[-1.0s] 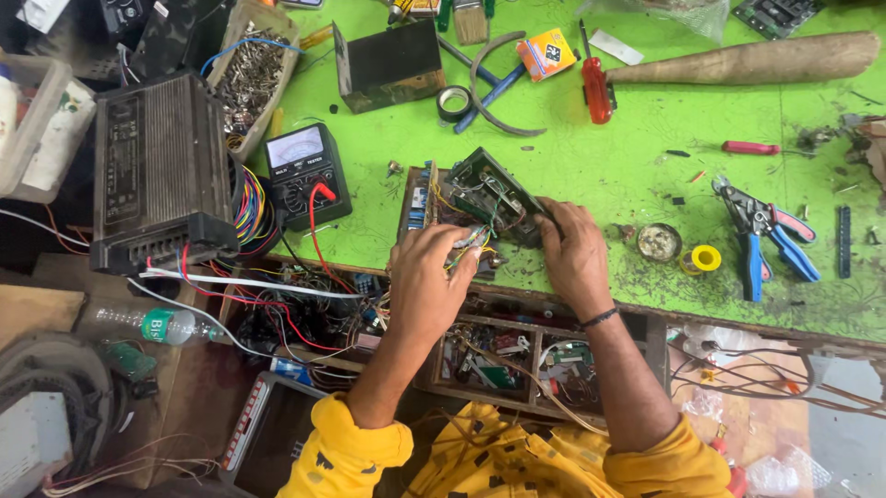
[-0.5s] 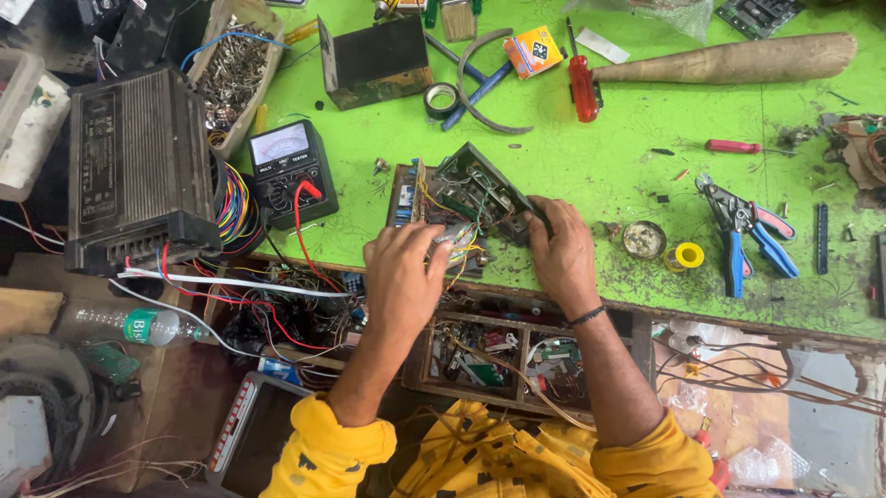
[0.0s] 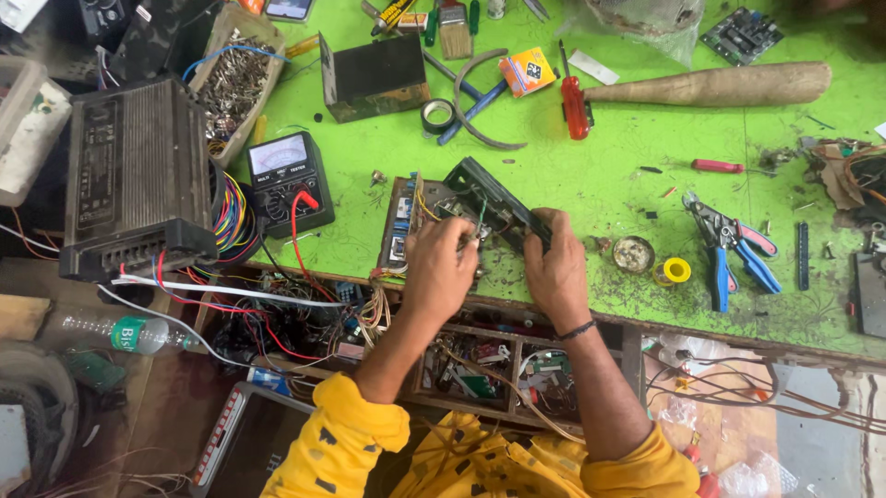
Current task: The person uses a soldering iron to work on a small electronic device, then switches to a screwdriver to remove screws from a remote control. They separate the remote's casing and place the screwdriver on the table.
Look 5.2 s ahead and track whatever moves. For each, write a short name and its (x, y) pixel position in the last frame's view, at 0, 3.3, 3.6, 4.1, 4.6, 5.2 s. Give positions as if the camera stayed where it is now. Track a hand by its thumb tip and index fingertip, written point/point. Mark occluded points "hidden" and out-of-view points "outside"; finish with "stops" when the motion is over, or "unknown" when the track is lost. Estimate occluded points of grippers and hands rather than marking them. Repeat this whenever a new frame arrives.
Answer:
black rectangular device front panel: (498, 202) (506, 210) (507, 207) (504, 218) (497, 230) (504, 222)
small wired circuit board with metal knob shaft: (467, 238) (456, 219) (459, 212) hidden hidden hidden
left hand: (476, 242)/(469, 232) (465, 245)/(463, 228) (452, 221)/(452, 187) (499, 198)/(482, 156) (489, 218)/(494, 175) (494, 224)/(491, 163)
right hand: (535, 234)/(542, 215) (564, 455)/(560, 431) (517, 246)/(553, 205) (521, 267)/(519, 237) (482, 301)/(535, 215) (498, 282)/(531, 216)

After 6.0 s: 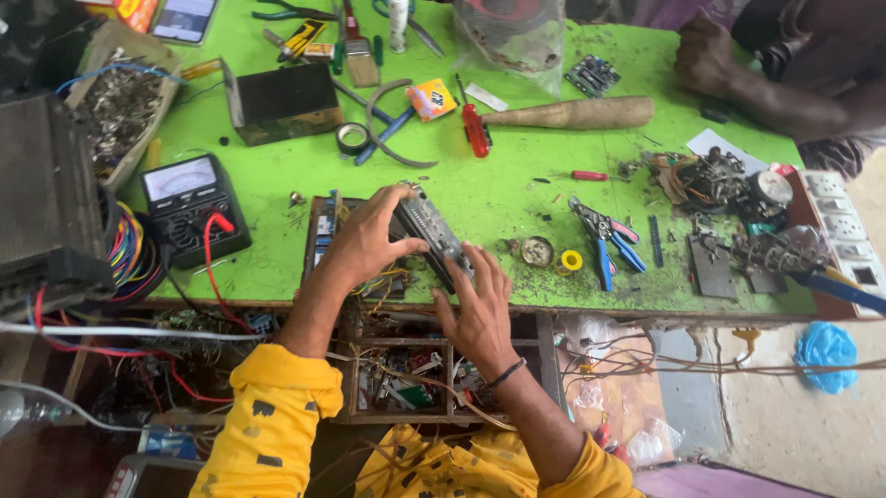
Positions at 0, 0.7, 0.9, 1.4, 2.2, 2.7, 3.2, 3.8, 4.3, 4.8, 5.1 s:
black rectangular device front panel: (435, 238) (412, 215) (428, 227) (441, 233) (433, 259) (435, 254) (431, 226) (442, 226) (435, 238) (449, 234) (451, 239)
paintbrush with dark red handle: (357, 46) (357, 46) (357, 46) (357, 46) (357, 46) (357, 46) (357, 46) (357, 46) (374, 80) (491, 149) (447, 161)
green-handled screwdriver: (339, 48) (339, 48) (339, 48) (339, 48) hidden hidden hidden (473, 199) (476, 212) (481, 230) (481, 230)
left hand: (426, 247)/(409, 189) (421, 243)/(406, 171) (429, 248)/(406, 169) (435, 244)/(414, 176) (335, 30)/(328, 33) (359, 37)/(336, 25) (458, 276)/(446, 266) (449, 218)/(420, 156) (431, 245)/(420, 175) (442, 251)/(431, 174) (434, 251)/(424, 187)
right hand: (439, 292)/(455, 253) (417, 224)/(420, 184) (430, 252)/(447, 211) (443, 271)/(458, 230) (470, 287)/(473, 279) (470, 284)/(471, 276) (467, 287)/(488, 258) (469, 206)/(483, 194) (366, 109)/(393, 71) (490, 151)/(501, 119) (446, 167)/(451, 145)

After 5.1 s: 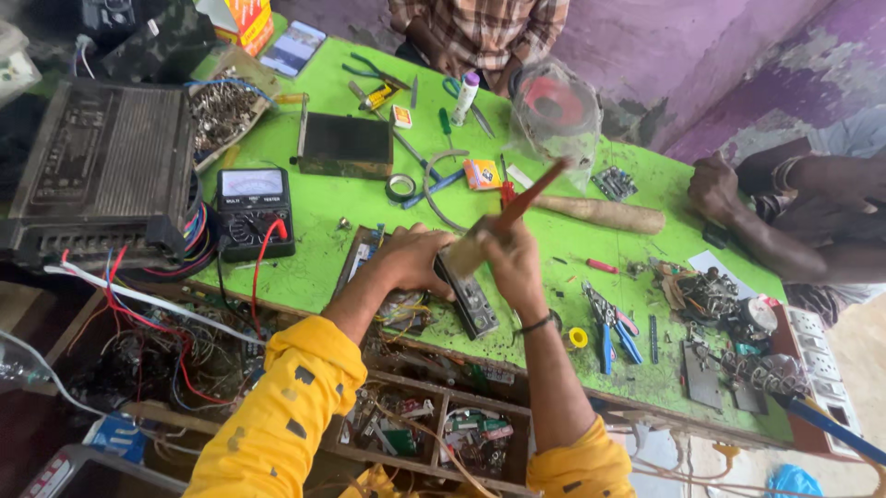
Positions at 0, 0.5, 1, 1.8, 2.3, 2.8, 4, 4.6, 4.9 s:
paintbrush with dark red handle: (500, 225) (487, 232) (494, 236) (501, 264) (500, 245) (499, 262) (495, 232) (570, 239) (568, 240)
green-handled screwdriver: (512, 291) (512, 291) (512, 291) (512, 291) (512, 291) (512, 291) (512, 291) (512, 291) (496, 264)
right hand: (479, 231)/(487, 214) (470, 247)/(476, 227) (474, 249)/(483, 230) (483, 288)/(497, 272) (489, 263)/(497, 249) (489, 292)/(499, 257) (476, 257)/(478, 248) (554, 229)/(577, 229) (482, 266)/(497, 250)

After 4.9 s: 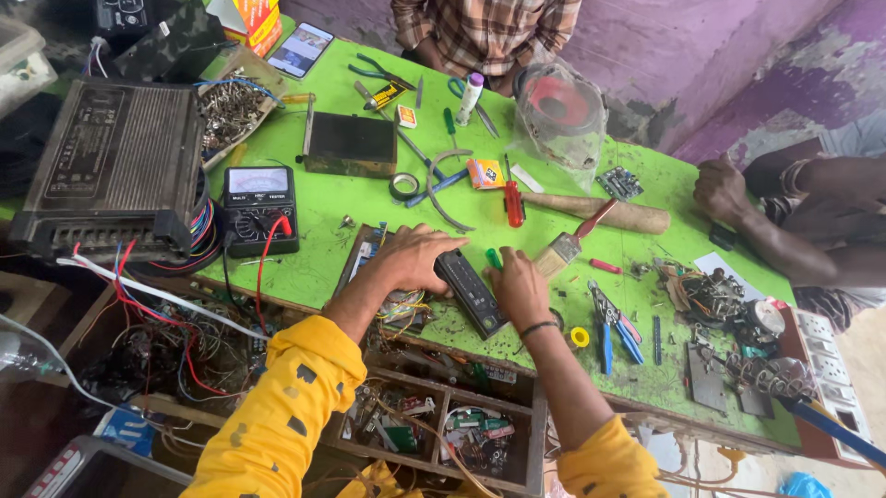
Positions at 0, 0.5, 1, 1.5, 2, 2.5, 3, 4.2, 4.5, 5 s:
green-handled screwdriver: (497, 263) (535, 267) (529, 283) (539, 281) (510, 284) (514, 284) (513, 282) (536, 257) stops
large red-handled screwdriver: (512, 201) (512, 201) (512, 201) (512, 201) (512, 201) (512, 201) (512, 201) (577, 184) (579, 396) (656, 434)
left hand: (450, 301)/(471, 239) (460, 304)/(468, 241) (454, 306)/(464, 247) (454, 307)/(464, 249) (456, 307)/(465, 245) (454, 307)/(464, 247) (454, 310)/(463, 246) (468, 277)/(468, 227) (557, 420)/(560, 350) (412, 401)/(432, 418)
right hand: (486, 266)/(500, 250) (543, 266)/(571, 238) (538, 287)/(569, 256) (540, 282)/(573, 253) (533, 276)/(523, 265) (540, 268)/(540, 253) (534, 271)/(534, 256) (585, 185)/(591, 189) (639, 360)/(661, 367) (764, 416)/(736, 399)

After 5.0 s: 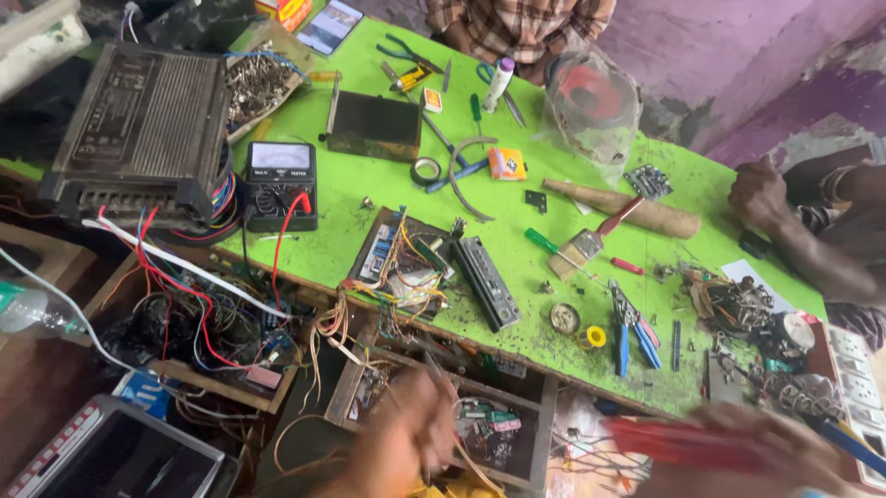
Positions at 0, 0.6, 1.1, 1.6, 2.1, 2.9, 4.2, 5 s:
large red-handled screwdriver: (671, 443) (349, 447) (376, 467) (371, 466) (356, 472) (438, 412) (468, 403) (700, 406)
left hand: (421, 388)/(440, 407) (380, 378)/(396, 401) (353, 414)/(368, 437) (333, 380)/(350, 399) (319, 398)/(337, 414) (329, 369)/(346, 393) (413, 313)/(433, 321) (503, 325)/(491, 326)
right hand: (789, 434)/(760, 413) (381, 478)/(381, 449) (371, 488)/(384, 453) (384, 480)/(383, 466) outside/(370, 466) (430, 428)/(445, 386) (497, 431)/(472, 410) (749, 422)/(759, 399)

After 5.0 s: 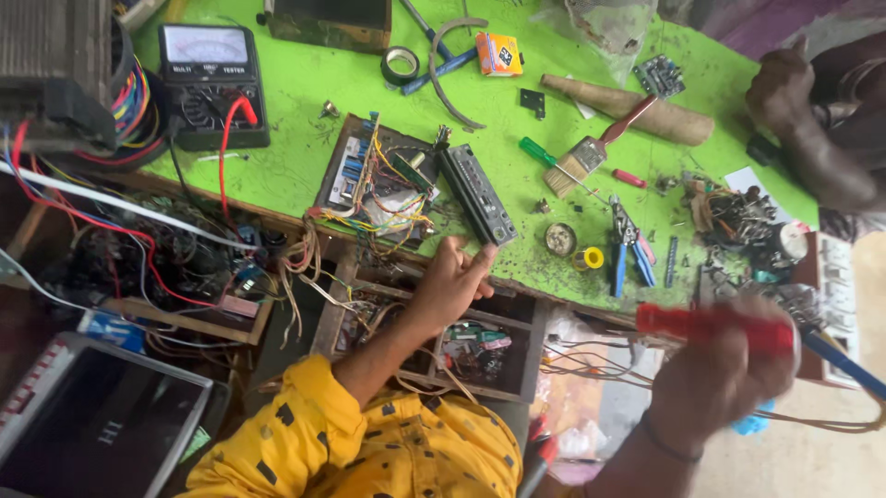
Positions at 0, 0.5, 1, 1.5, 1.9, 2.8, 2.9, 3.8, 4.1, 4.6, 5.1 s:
large red-handled screwdriver: (699, 326) (608, 222) (582, 234) (570, 251) (556, 231) (535, 224) (538, 208) (553, 208) (547, 216) (559, 224) (562, 212)
left hand: (491, 245)/(478, 245) (487, 252)/(470, 238) (483, 251)/(469, 234) (480, 254)/(466, 232) (483, 256)/(467, 234) (486, 247)/(468, 222) stops
right hand: (746, 340)/(758, 317) (612, 220)/(677, 195) (586, 235)/(643, 214) (575, 251)/(616, 228) (617, 220)/(604, 200) (640, 183)/(591, 216) (619, 156)/(575, 186) (634, 175)/(593, 175) (607, 192)/(587, 185) (566, 216)/(587, 182) (568, 219)/(577, 181)

